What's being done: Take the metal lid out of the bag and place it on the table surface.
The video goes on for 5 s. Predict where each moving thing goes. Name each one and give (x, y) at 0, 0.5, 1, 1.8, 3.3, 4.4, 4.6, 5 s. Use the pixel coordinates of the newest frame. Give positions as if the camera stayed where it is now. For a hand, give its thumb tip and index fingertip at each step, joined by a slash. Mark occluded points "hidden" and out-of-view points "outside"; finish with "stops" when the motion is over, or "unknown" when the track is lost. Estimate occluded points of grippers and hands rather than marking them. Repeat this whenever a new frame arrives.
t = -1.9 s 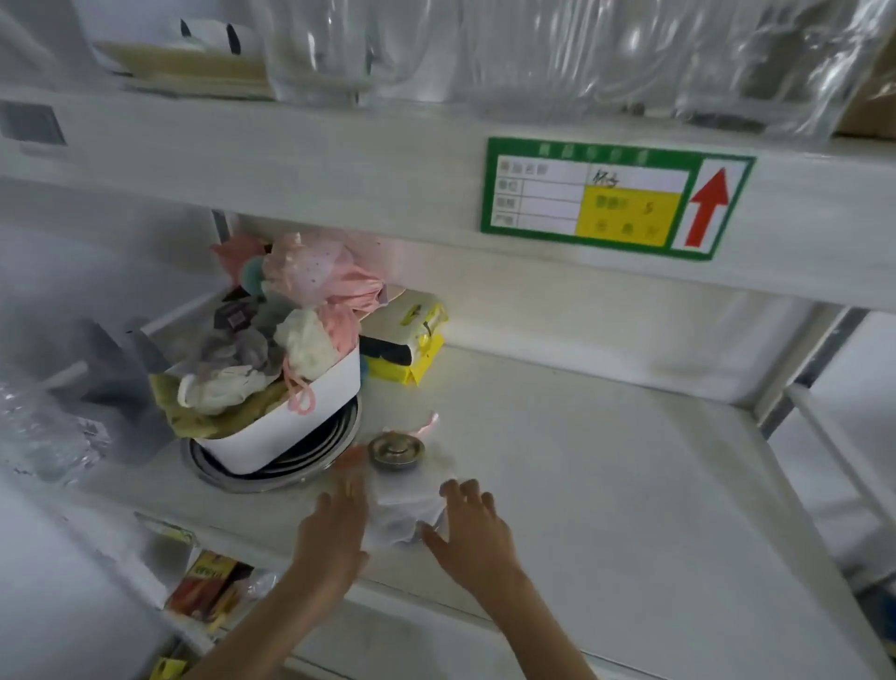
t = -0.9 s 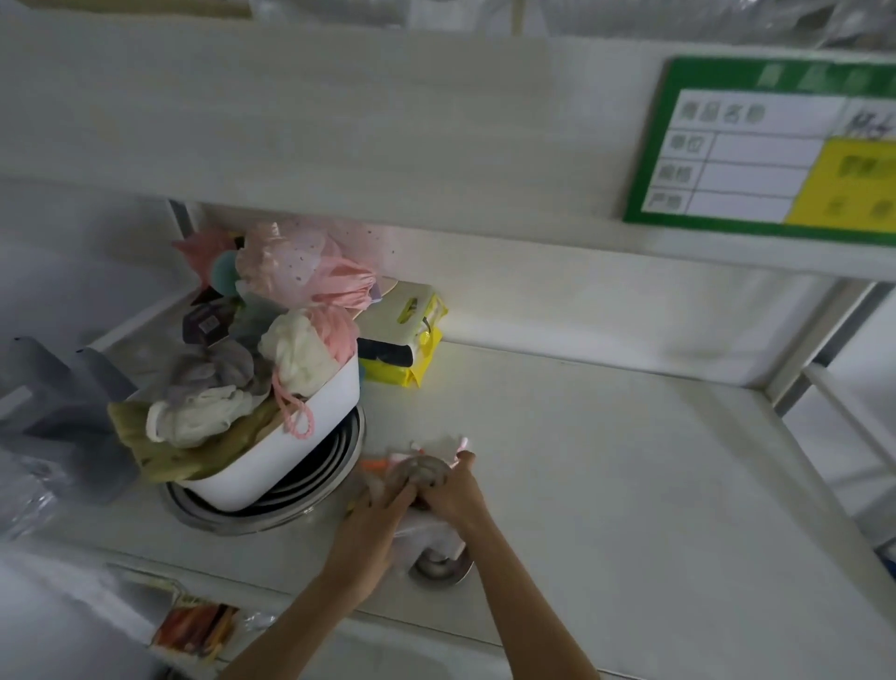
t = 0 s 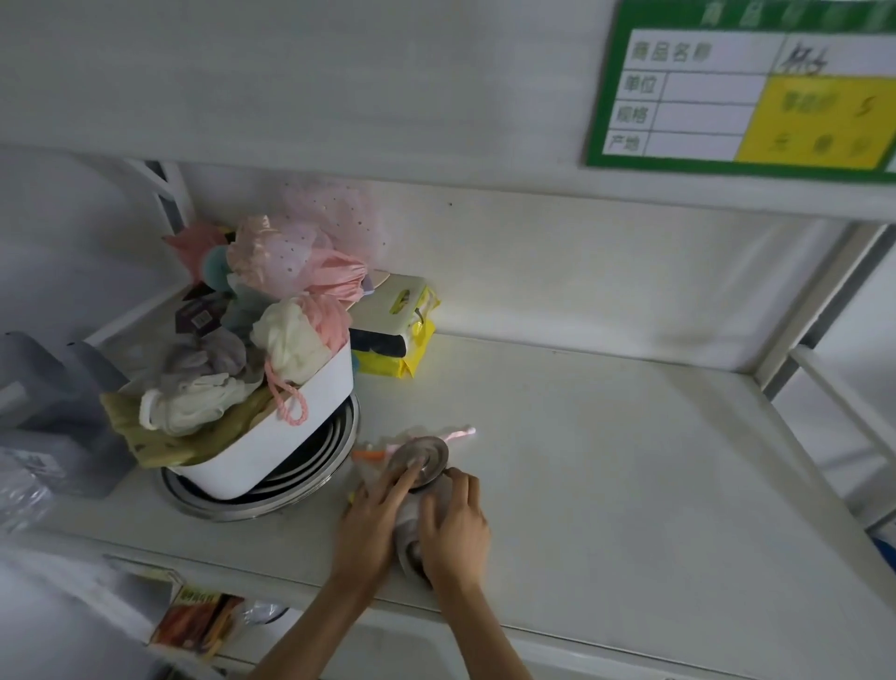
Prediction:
small round metal lid: (419, 460) (453, 441) (500, 528) (467, 526) (481, 432) (495, 433) stops
medium round metal lid: (416, 557) (447, 542) (458, 551) (492, 616) (443, 547) (471, 569) (476, 576) (474, 561)
translucent bag with pink drawstring: (423, 502) (443, 492) (463, 487) (437, 518) (454, 510) (456, 501) (457, 504) (469, 497)
translucent bag with orange drawstring: (399, 501) (432, 495) (453, 494) (428, 522) (456, 529) (445, 510) (447, 512) (470, 511)
translucent bag with yellow drawstring: (409, 520) (435, 506) (446, 481) (422, 512) (428, 499) (429, 500) (437, 505) (426, 496)
left hand: (415, 515)/(419, 455) (444, 480)/(456, 452) (468, 540)/(467, 525) (462, 533)/(483, 523) (426, 513)/(433, 512) (438, 520)/(465, 520) (449, 534)/(480, 527) (434, 526)/(461, 514)
right hand: (427, 492)/(442, 471) (457, 450)/(467, 437) (514, 420)/(498, 424) (465, 516)/(469, 508) (499, 446)/(489, 420) (483, 531)/(486, 534) (479, 530)/(490, 524) (473, 579)/(450, 533)

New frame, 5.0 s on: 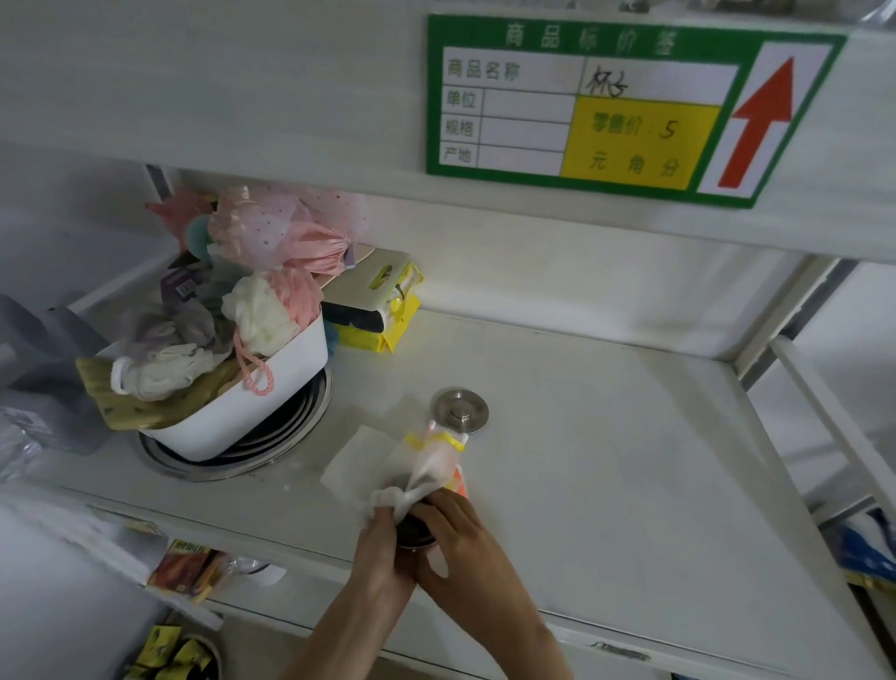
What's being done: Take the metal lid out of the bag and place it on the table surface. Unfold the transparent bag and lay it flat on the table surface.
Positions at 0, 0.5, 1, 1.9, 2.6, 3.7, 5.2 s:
medium round metal lid: (413, 529) (413, 527) (422, 521) (435, 497) (452, 455) stops
large round metal lid: hidden hidden hidden hidden hidden (415, 491) (432, 524)
translucent bag with pink drawstring: (424, 470) (418, 463) (417, 463) (376, 454) (366, 471) (397, 524) (359, 509)
translucent bag with orange drawstring: (426, 482) (420, 475) (406, 474) (386, 486) (358, 499) (392, 528) (314, 491)
translucent bag with yellow drawstring: (384, 467) (384, 462) (383, 456) (370, 444) (365, 458) (410, 545) (352, 563)
left hand: (390, 495)/(417, 485) (406, 493)/(416, 484) (403, 487)/(403, 479) (365, 459)/(360, 459) (360, 462)/(346, 468) (380, 548)/(405, 496) (298, 573)/(357, 510)
right hand: (417, 545)/(398, 503) (389, 540)/(398, 493) (402, 512)/(426, 470) (440, 529)/(432, 504) (429, 538)/(422, 498) (442, 499)/(412, 479) (434, 627)/(413, 578)

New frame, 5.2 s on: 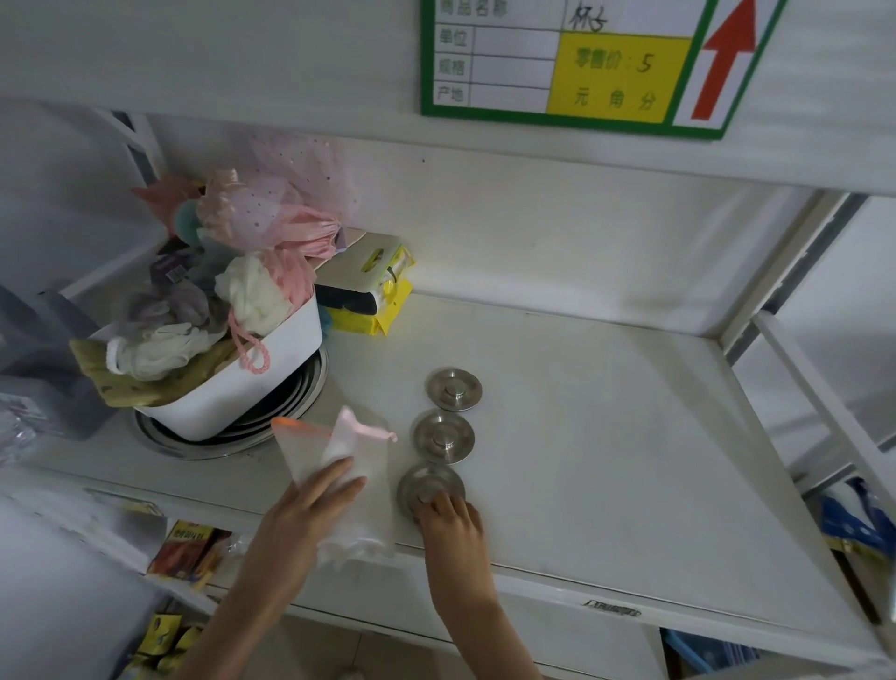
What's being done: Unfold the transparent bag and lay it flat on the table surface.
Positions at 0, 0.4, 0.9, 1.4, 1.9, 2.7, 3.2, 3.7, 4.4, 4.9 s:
large round metal lid: (430, 492) (435, 472) (437, 478) stops
translucent bag with pink drawstring: (358, 480) (369, 475) (383, 477) (430, 513) (467, 509) (531, 410) (541, 390) stops
translucent bag with orange drawstring: (314, 465) (326, 461) (332, 460) (406, 499) (426, 508) (450, 493) (474, 493) (503, 499) (618, 419) (623, 418)
translucent bag with yellow drawstring: (353, 533) (363, 529) (374, 527) (417, 556) (437, 550) (447, 528) (460, 529) (488, 532) (510, 513) (514, 505)
left hand: (300, 544)/(356, 482) (308, 539)/(368, 479) (340, 543)/(373, 460) (414, 559)/(429, 498) (418, 530)/(454, 478) (443, 481)/(467, 492) (489, 487)/(486, 456) (518, 518)/(518, 465) (458, 551)/(515, 488) (487, 492)/(515, 468)
right hand: (434, 591)/(412, 546) (430, 558)/(415, 518) (437, 555)/(421, 515) (447, 476)/(397, 423) (519, 462)/(480, 426) (526, 435)/(525, 405) (506, 436)/(485, 410) (553, 450)/(546, 450) (640, 375)/(637, 366) (500, 533)/(501, 506)

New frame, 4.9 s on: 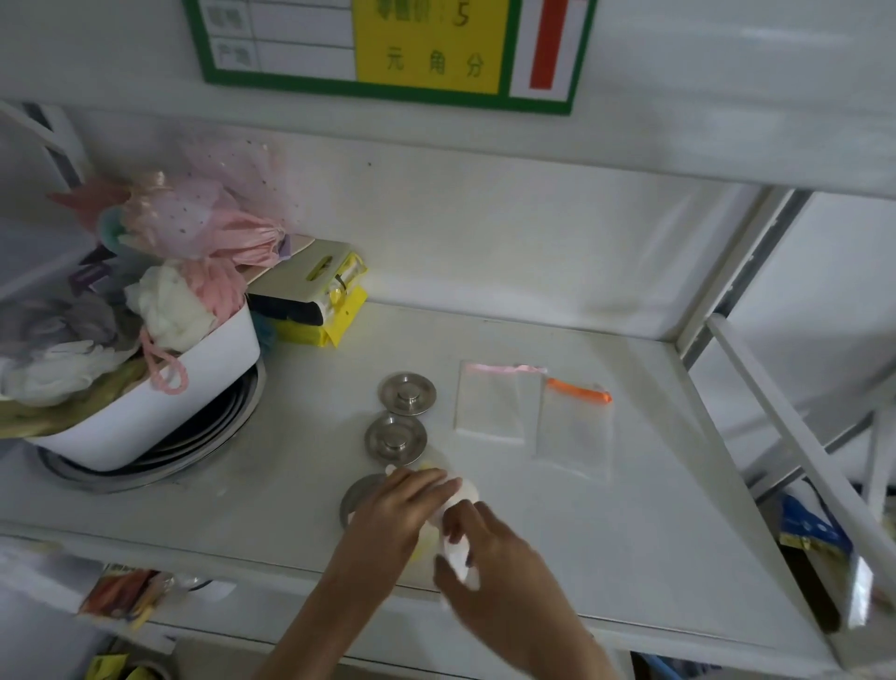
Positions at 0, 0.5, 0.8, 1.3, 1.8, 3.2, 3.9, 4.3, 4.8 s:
translucent bag with yellow drawstring: (451, 530) (453, 532) (458, 528) (473, 510) (495, 479) (506, 532) (475, 513) (474, 512) (481, 519)
translucent bag with yellow drawstring: (421, 540) (407, 527) (403, 515) (407, 513) (476, 519) (579, 529) stops
left hand: (425, 516)/(457, 488) (384, 543)/(433, 486) (376, 526)/(424, 490) (375, 534)/(422, 498) (460, 506)/(482, 482) (525, 611)/(503, 554) (500, 546)/(489, 521) (504, 520)/(496, 511) (514, 528)/(507, 525)
right hand: (431, 564)/(436, 532) (479, 510)/(481, 521) (509, 509)/(509, 487) (519, 526)/(528, 510) (471, 510)/(470, 496) (555, 507)/(574, 540) (561, 564)/(570, 521) (560, 540)/(570, 521) (551, 540)/(557, 515)

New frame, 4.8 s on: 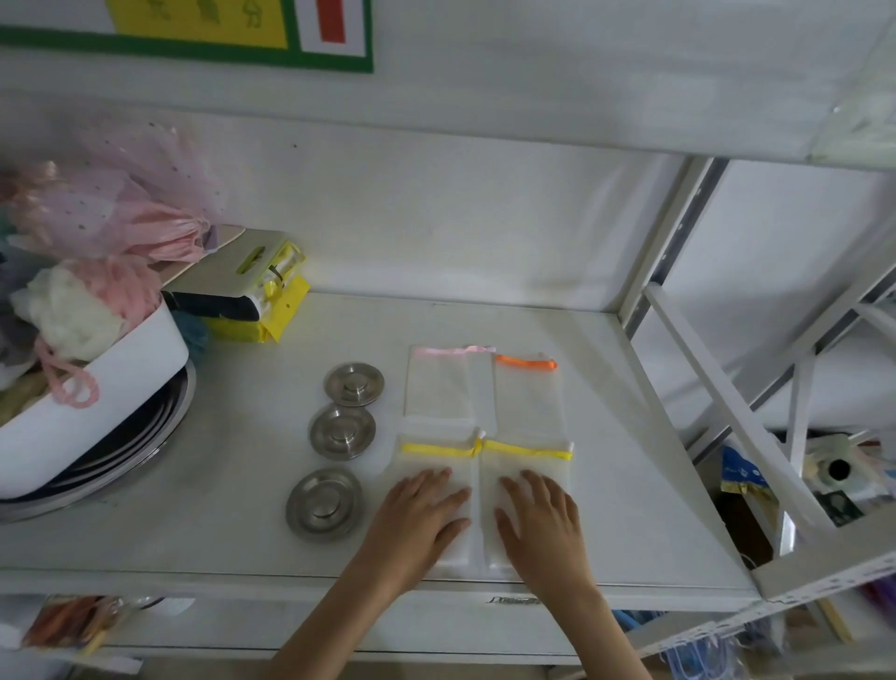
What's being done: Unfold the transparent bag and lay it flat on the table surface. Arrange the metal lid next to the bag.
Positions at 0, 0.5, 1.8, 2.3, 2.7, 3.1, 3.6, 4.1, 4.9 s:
translucent bag with orange drawstring: (529, 400) (526, 393) (502, 396) stops
left hand: (463, 508)/(459, 505) (452, 417)/(454, 398) (434, 512)/(434, 499) (432, 529)/(434, 506) (427, 534)/(427, 491) (347, 493)/(344, 470) (340, 522)/(339, 476) (351, 514)/(347, 470) (349, 542)/(339, 488)
right hand: (502, 514)/(507, 490) (510, 420)/(511, 401) (493, 530)/(490, 497) (490, 528)/(492, 499) (492, 545)/(498, 516) (445, 480)/(449, 465) (349, 452)/(332, 425) (349, 431)/(344, 415) (344, 438)/(339, 426)

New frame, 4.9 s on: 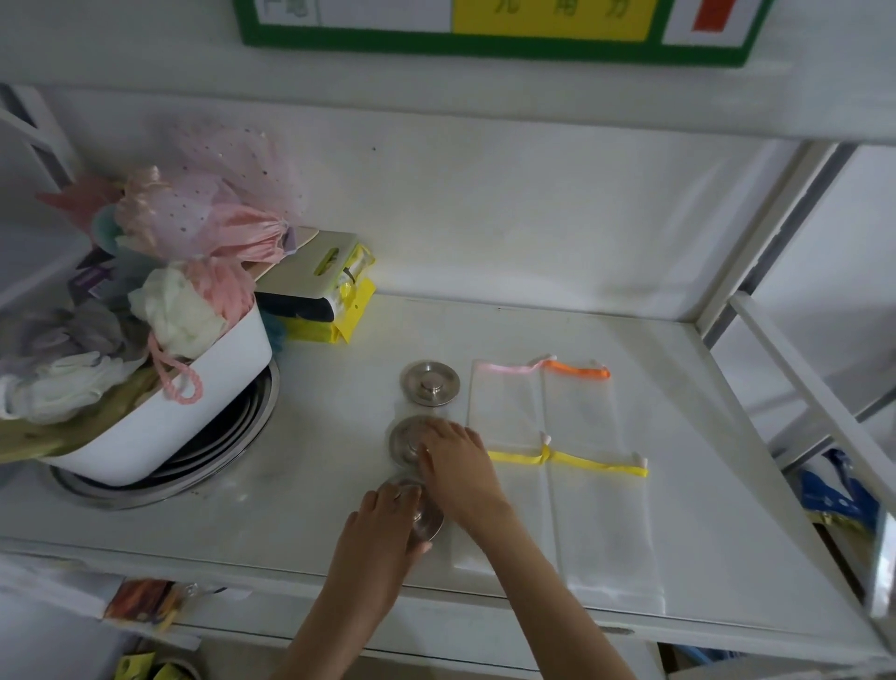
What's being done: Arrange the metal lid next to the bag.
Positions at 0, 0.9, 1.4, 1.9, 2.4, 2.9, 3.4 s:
left hand: (429, 552)/(418, 495) (424, 557)/(420, 506) (433, 553)/(421, 510) (509, 582)/(512, 532) (512, 513)/(507, 498) (504, 437)/(506, 419) (502, 432)/(502, 415)
right hand: (423, 445)/(416, 432) (430, 480)/(413, 444) (504, 501)/(494, 469) (584, 563)/(578, 518) (589, 512)/(586, 482) (573, 442)/(564, 421) (577, 442)/(568, 421)

